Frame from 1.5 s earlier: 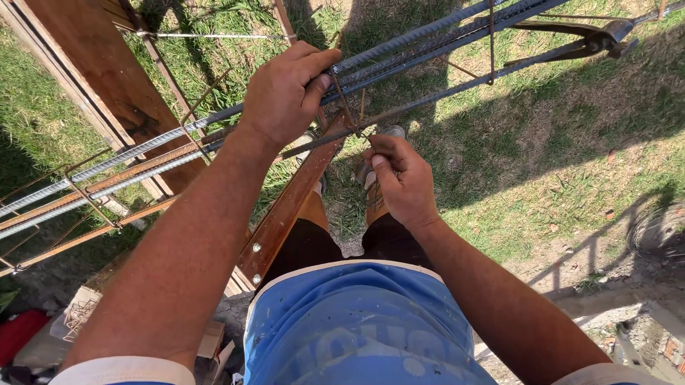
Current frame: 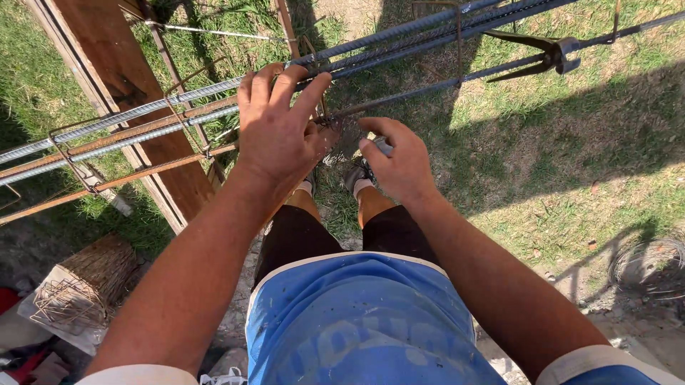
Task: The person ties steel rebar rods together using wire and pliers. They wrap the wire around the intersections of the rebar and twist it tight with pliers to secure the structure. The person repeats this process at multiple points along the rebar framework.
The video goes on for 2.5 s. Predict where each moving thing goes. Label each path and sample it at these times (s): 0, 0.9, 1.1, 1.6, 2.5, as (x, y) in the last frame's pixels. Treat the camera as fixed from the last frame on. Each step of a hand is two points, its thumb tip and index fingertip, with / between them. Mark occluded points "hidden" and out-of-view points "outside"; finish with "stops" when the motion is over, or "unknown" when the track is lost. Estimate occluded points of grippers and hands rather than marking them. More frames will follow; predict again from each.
left hand: (309, 125)/(329, 75) (338, 124)/(324, 98) (333, 122)/(333, 91) (323, 102)/(327, 92) (327, 119)/(327, 90)
right hand: (361, 141)/(361, 121) (347, 131)/(341, 123) (344, 131)/(339, 124) (345, 134)/(339, 126) (512, 107)/(547, 91)

